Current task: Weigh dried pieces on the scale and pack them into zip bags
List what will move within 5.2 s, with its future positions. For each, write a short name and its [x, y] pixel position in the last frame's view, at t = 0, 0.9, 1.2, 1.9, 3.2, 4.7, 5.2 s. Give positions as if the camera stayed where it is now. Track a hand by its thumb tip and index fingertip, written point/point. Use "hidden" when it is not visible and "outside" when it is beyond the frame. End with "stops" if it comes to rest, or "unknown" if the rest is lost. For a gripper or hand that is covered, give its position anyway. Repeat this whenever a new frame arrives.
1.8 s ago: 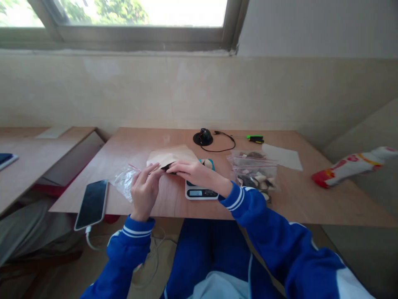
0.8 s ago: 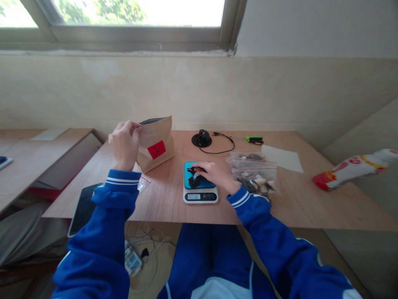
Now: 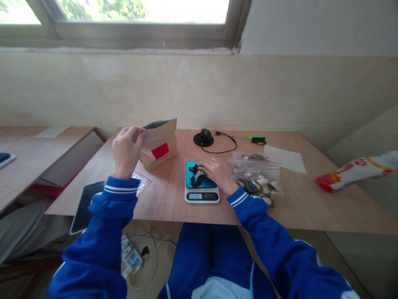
clear zip bag with red seal: [141, 181] [141, 181] [141, 181] [141, 181] [141, 181] [141, 181] [131, 180]
left hand: [145, 134]/[144, 133] [146, 137]/[146, 137] [147, 137]/[147, 138] [147, 139]/[147, 139] [149, 140]/[149, 141] [140, 171]/[133, 168] [144, 174]/[141, 180]
right hand: [199, 168]/[196, 165] [204, 171]/[200, 168] [203, 170]/[201, 169] [204, 173]/[203, 169] [196, 162]/[197, 160] [237, 203]/[230, 203] [234, 206]/[226, 207]

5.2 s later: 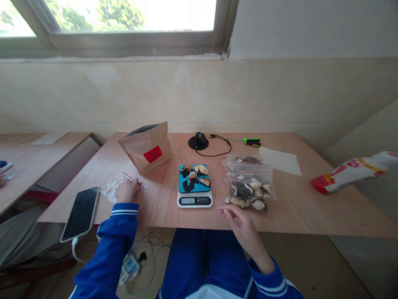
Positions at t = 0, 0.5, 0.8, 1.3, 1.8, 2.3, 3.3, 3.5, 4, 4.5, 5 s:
clear zip bag with red seal: [121, 186] [120, 189] [155, 212] [182, 186] [196, 182] [178, 174] [161, 175] [160, 175] [161, 181] [167, 184] [176, 183]
handful of pale and dark dried pieces: [200, 170] [200, 170] [200, 170] [200, 170] [200, 170] hidden hidden [192, 172] [197, 173] [197, 173] [190, 160]
left hand: [137, 179]/[135, 185] [138, 180]/[139, 186] [155, 196]/[153, 208] [194, 193]/[195, 201] [177, 196]/[176, 200] [178, 189]/[183, 187] [166, 185]/[171, 182] [166, 185]/[170, 183] [169, 192]/[173, 189] [178, 190]/[181, 188] [188, 190]/[192, 189]
right hand: [224, 211]/[218, 211] [216, 217]/[210, 218] [208, 206]/[199, 208] [196, 197]/[191, 195] [217, 168]/[215, 169] [197, 175]/[192, 166] [187, 182]/[186, 170] [188, 179]/[190, 166] [195, 177]/[196, 170] [198, 169]/[198, 169] [193, 147]/[187, 155]

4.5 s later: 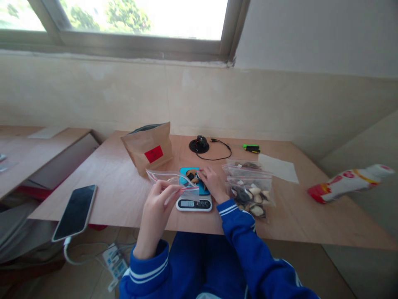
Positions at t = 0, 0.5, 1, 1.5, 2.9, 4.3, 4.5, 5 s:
clear zip bag with red seal: [173, 184] [180, 184] [171, 188] [174, 189] [160, 189] [184, 186] stops
handful of pale and dark dried pieces: [197, 176] [193, 163] [183, 180] [178, 188] [163, 190] hidden hidden hidden
handful of dark dried pieces: [191, 179] hidden hidden hidden [192, 184] [190, 167] [190, 177] [188, 199]
left hand: [179, 192]/[183, 190] [190, 192]/[193, 191] [190, 194]/[192, 193] [189, 198]/[191, 196] [163, 191]/[162, 188] [188, 194]/[192, 189] [189, 196]/[195, 191] [184, 192]/[189, 188]
right hand: [198, 172]/[198, 172] [198, 149]/[190, 157] [178, 173]/[178, 178] [180, 181]/[167, 182] [189, 188]/[194, 182] [186, 172]/[186, 162] [182, 183]/[178, 173] [219, 194]/[216, 193]

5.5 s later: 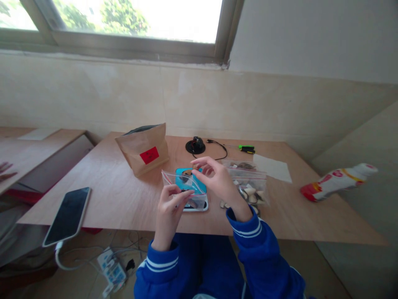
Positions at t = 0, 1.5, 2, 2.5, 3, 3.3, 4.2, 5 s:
clear zip bag with red seal: [185, 189] [184, 188] [185, 187] [186, 187] [190, 187] [195, 195] [206, 198] [205, 198]
handful of pale and dark dried pieces: hidden hidden hidden hidden hidden [199, 200] [210, 207] [207, 201]
handful of dark dried pieces: [188, 201] [188, 201] [188, 200] [191, 200] [195, 200] [186, 198] [196, 205] [192, 201]
small dark dried piece: [185, 173] [185, 173] [201, 163] [191, 157] hidden hidden hidden hidden
left hand: [187, 197]/[193, 191] [185, 190]/[189, 186] [188, 188]/[191, 184] [189, 190]/[193, 185] [196, 188]/[201, 183] [177, 186]/[175, 175] [187, 181]/[186, 184] [184, 187]/[182, 188]
right hand: [193, 171]/[192, 163] [210, 157]/[202, 155] [202, 166]/[200, 167] [199, 160]/[197, 160] [197, 188]/[192, 183] [212, 189]/[203, 191] [231, 189]/[224, 193] [231, 184]/[226, 185]

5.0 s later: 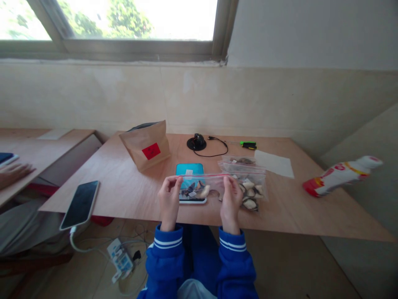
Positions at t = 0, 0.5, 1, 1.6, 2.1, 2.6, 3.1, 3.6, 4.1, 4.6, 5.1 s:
handful of pale and dark dried pieces: [203, 193] [202, 193] [207, 194] [203, 196] [202, 199] [206, 200] [203, 200] [200, 203] [201, 195] [199, 189] [202, 188]
handful of dark dried pieces: [190, 192] [191, 192] [194, 193] [193, 194] [191, 196] [195, 200] [194, 199] [192, 199] [192, 192] [192, 188] [190, 189]
left hand: [181, 179]/[181, 180] [181, 178]/[183, 184] [191, 183]/[189, 183] [189, 184]/[188, 184] [187, 185]/[187, 186] [196, 190]/[195, 192] [195, 188]/[195, 188] [194, 184]/[195, 185] [197, 179]/[199, 179] [197, 175]/[197, 175] [178, 169]/[184, 178]
right hand: [226, 177]/[223, 178] [214, 179]/[213, 179] [222, 179]/[220, 181] [212, 183]/[211, 183] [208, 186]/[208, 186] [208, 188]/[207, 189] [203, 187]/[202, 189] [201, 185]/[200, 185] [199, 178]/[199, 179] [199, 174]/[199, 174] [216, 166]/[206, 178]

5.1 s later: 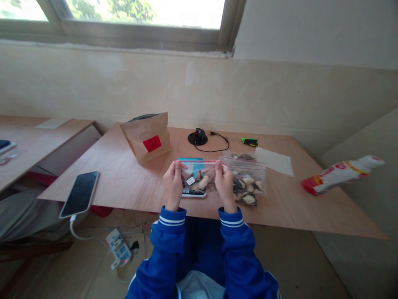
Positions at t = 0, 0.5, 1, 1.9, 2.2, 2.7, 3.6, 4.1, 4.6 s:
clear zip bag with red seal: [198, 176] [205, 181] [240, 186] [238, 186] [238, 186] [241, 188] [246, 191] [236, 176] [194, 182]
handful of pale and dark dried pieces: [203, 182] [211, 187] [245, 190] [242, 193] [242, 193] [244, 194] [246, 196] [230, 174] [197, 180]
handful of dark dried pieces: [191, 182] [196, 187] [232, 186] [232, 186] [232, 186] [234, 187] [235, 187] hidden hidden
left hand: [179, 161]/[184, 171] [184, 165]/[191, 174] [170, 175]/[177, 183] [156, 164]/[150, 157] [157, 178]/[159, 177] [162, 178]/[164, 178] [172, 178]/[173, 174] [186, 173]/[189, 177] [190, 177]/[195, 182]
right hand: [218, 160]/[207, 172] [230, 163]/[221, 174] [262, 173]/[274, 170] [255, 187]/[253, 179] [255, 187]/[252, 179] [258, 187]/[268, 184] [272, 191]/[275, 196] [249, 169]/[252, 171] [205, 197]/[200, 195]

